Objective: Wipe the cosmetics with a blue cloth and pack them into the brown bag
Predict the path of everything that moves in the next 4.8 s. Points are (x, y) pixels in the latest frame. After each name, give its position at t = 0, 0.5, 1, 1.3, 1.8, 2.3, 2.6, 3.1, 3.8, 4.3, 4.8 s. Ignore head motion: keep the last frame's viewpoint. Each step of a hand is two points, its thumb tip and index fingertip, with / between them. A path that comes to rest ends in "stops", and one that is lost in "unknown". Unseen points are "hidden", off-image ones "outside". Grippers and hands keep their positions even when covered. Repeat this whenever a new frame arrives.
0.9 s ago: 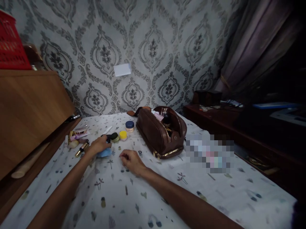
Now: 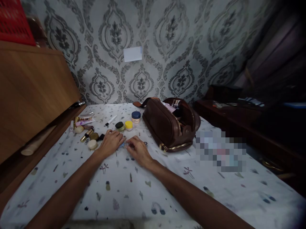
blue cloth: (122, 144) (128, 143) (128, 146) (126, 143) (123, 142) (127, 145) (121, 146) (119, 140) (120, 143) (117, 145) (116, 142)
black cosmetic tube with silver tip: (102, 137) (108, 143) (132, 144) (131, 142) (130, 139) (134, 134) (134, 140) (134, 150) (136, 151) (133, 151) (132, 144)
left hand: (124, 138)/(121, 140) (129, 135)/(129, 137) (132, 146)/(131, 142) (130, 147)/(129, 141) (125, 143)/(127, 140) (133, 143)/(130, 146) (125, 134)/(126, 136) (111, 124)/(119, 128) (124, 135)/(127, 134) (123, 133)/(120, 140) (119, 129)/(118, 137)
right hand: (126, 146)/(125, 144) (126, 149)/(127, 148) (129, 145)/(131, 144) (128, 143)/(131, 144) (135, 134)/(139, 137) (131, 139)/(131, 139) (133, 137)/(131, 135) (128, 143)/(128, 147) (130, 141)/(127, 148) (126, 146)/(128, 149) (130, 144)/(130, 139)

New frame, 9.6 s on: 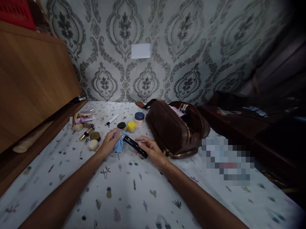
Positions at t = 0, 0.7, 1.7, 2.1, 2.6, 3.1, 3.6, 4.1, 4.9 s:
blue cloth: (119, 144) (119, 145) (121, 142) (124, 138) (169, 140) (193, 141) (190, 140) (188, 140) (186, 141)
black cosmetic tube with silver tip: (134, 146) (135, 145) (135, 143) (139, 136) (220, 140) (275, 144) (229, 119) (202, 113) (180, 117)
left hand: (124, 132)/(124, 135) (125, 132)/(123, 137) (126, 128)/(123, 131) (133, 126)/(126, 128) (180, 123)/(169, 124) (197, 139)/(198, 131) (185, 139)/(199, 129) (180, 140)/(195, 128) (179, 140)/(192, 129)
right hand: (137, 143)/(135, 141) (133, 149)/(133, 147) (138, 141)/(137, 146) (142, 139)/(141, 133) (238, 151)/(229, 142) (304, 153)/(298, 146) (231, 124)/(234, 110) (199, 116)/(201, 110) (180, 121)/(178, 117)

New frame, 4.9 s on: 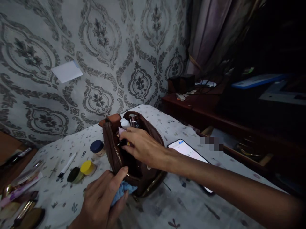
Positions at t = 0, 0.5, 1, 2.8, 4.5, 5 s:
blue cloth: (123, 191) (124, 189) (125, 190) (76, 204) (75, 208) hidden
pink cosmetic tube: (20, 189) (20, 189) (20, 189) (20, 189) (20, 189) (31, 182)
left hand: (120, 188)/(125, 167) (120, 188)/(126, 169) (124, 186)/(129, 166) (74, 197)/(83, 184) (72, 197)/(80, 190) (19, 175)/(18, 172)
right hand: (124, 146)/(120, 143) (125, 142)/(122, 144) (125, 144)/(116, 140) (75, 224)/(72, 198) (66, 223)/(78, 197) outside/(68, 214)

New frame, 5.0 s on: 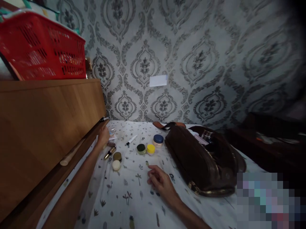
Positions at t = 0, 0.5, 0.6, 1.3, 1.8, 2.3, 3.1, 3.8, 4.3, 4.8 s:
pink cosmetic tube: (112, 138) (117, 139) (118, 139) (124, 140) (124, 142) (124, 142) (124, 142) (124, 142) (133, 153) (144, 167)
left hand: (114, 131)/(112, 128) (118, 139)/(119, 139) (118, 140)/(120, 140) (133, 149)/(135, 150) (114, 144)/(114, 145) (121, 145)/(122, 144) unknown
right hand: (148, 173)/(147, 169) (149, 174)/(147, 173) (148, 175)/(147, 173) (148, 175)/(146, 176) (148, 176)/(146, 176) (150, 181)/(145, 177) (253, 200)/(237, 189) (236, 196)/(225, 187) (170, 185)/(162, 185) (156, 177)/(152, 165)

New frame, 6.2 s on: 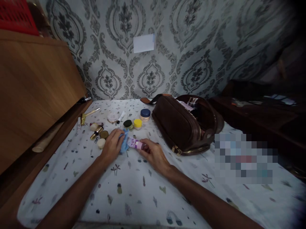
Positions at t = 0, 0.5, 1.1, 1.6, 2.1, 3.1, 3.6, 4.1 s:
blue cloth: (124, 142) (131, 144) (125, 143) (137, 150) (125, 144) (123, 145) (132, 144) (123, 157)
left hand: (124, 136)/(126, 136) (128, 141)/(132, 140) (123, 136)/(128, 134) (133, 147)/(138, 144) (122, 136)/(126, 133) (123, 135)/(125, 133) (130, 141)/(133, 138) (128, 142)/(131, 142)
right hand: (140, 149)/(139, 145) (138, 151)/(136, 147) (137, 149)/(137, 146) (140, 153)/(137, 148) (136, 153)/(137, 150) (135, 151)/(136, 147) (136, 154)/(134, 151) (136, 154)/(136, 140)

